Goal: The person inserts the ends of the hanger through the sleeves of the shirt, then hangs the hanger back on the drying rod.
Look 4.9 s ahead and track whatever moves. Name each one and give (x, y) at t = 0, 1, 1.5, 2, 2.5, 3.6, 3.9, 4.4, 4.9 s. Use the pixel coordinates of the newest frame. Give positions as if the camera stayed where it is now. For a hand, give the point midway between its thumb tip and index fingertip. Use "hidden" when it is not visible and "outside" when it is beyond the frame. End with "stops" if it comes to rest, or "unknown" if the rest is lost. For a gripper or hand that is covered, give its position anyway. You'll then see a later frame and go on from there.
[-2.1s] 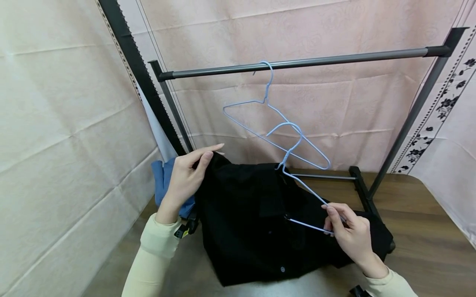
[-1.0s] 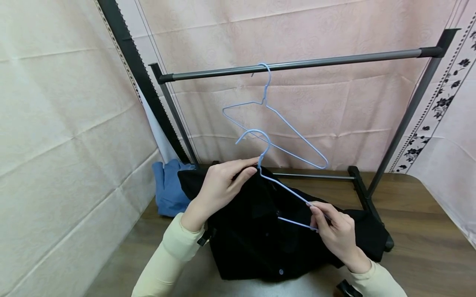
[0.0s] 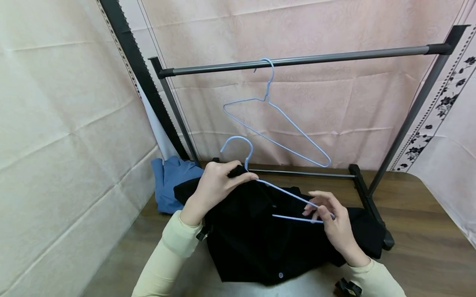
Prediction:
black button-up shirt: (262, 233) (259, 228) (265, 226) (271, 227) (274, 227) (274, 232) (264, 234) (262, 234) (267, 230)
light blue wire hanger: (248, 172) (240, 167) (237, 170) (238, 173) (240, 179) (246, 183) (240, 175) (234, 174) (227, 172)
left hand: (242, 180) (225, 168) (221, 169) (225, 177) (227, 187) (243, 190) (240, 184) (236, 181) (229, 177)
right hand: (310, 201) (291, 206) (308, 189) (316, 184) (320, 178) (309, 191) (285, 223) (269, 228) (306, 218)

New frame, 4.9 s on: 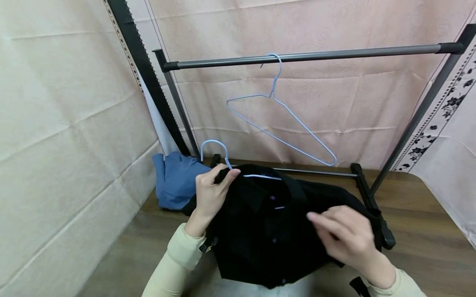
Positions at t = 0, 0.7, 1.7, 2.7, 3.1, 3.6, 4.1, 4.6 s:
light blue wire hanger: (232, 169) (237, 174) (262, 180) (305, 179) (306, 180) (304, 183) (305, 183) (300, 181)
left hand: (234, 175) (239, 178) (262, 183) (198, 179) (213, 173) (217, 201) (212, 203) (203, 200)
right hand: (314, 217) (320, 195) (302, 206) (339, 201) (338, 203) (339, 205) (342, 210) (346, 219)

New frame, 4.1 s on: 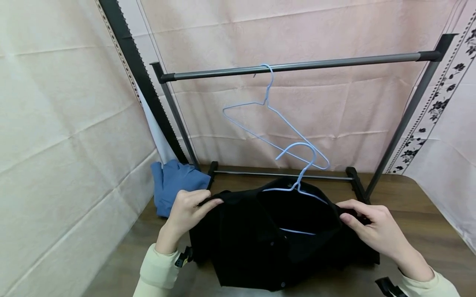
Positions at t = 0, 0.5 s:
right hand: (335, 211) (339, 220)

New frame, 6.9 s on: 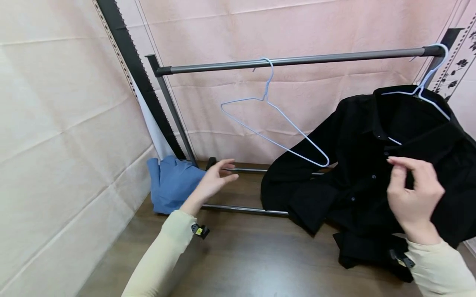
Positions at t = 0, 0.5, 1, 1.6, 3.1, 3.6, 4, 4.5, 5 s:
blue button-up shirt: (173, 185) (173, 185) (173, 185) (179, 185) (189, 193) (223, 200) (252, 207) (260, 217) (256, 217)
left hand: (234, 167) (175, 160) (153, 172) (158, 178) (175, 181) (210, 185) (235, 192) (241, 203) (221, 206)
right hand: (394, 160) (312, 167) (249, 173) (207, 178) (205, 194) (237, 203) (267, 212) (278, 226) (298, 216)

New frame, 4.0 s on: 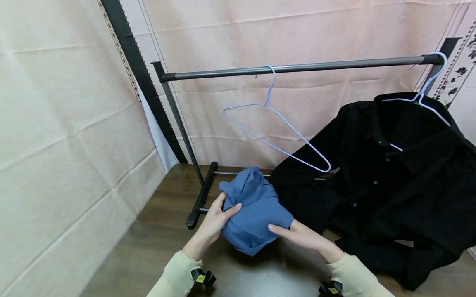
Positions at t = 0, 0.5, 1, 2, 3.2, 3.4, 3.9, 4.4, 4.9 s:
blue button-up shirt: (254, 211) (262, 221) (258, 221) (258, 207) (262, 228) (261, 231) (263, 224) (267, 191) (267, 216)
left hand: (237, 196) (243, 207) (223, 210) (203, 188) (210, 201) (217, 206) (210, 200) (189, 173) (190, 202)
right hand: (269, 216) (280, 230) (300, 220) (312, 211) (290, 210) (284, 214) (296, 211) (336, 188) (327, 227)

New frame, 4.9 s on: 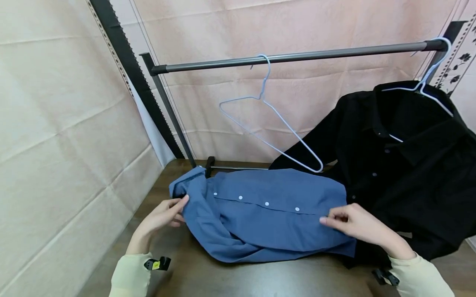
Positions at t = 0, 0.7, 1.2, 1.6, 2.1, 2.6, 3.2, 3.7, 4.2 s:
blue button-up shirt: (264, 213) (256, 214) (276, 224) (278, 231) (271, 233) (279, 224) (277, 220) (260, 194) hidden
left hand: (186, 199) (191, 190) (239, 216) (254, 264) (236, 255) (211, 200) (201, 165) (201, 123) unknown
right hand: (326, 222) (304, 209) (311, 236) (292, 201) (252, 197) (306, 175) (312, 188) (338, 144) unknown

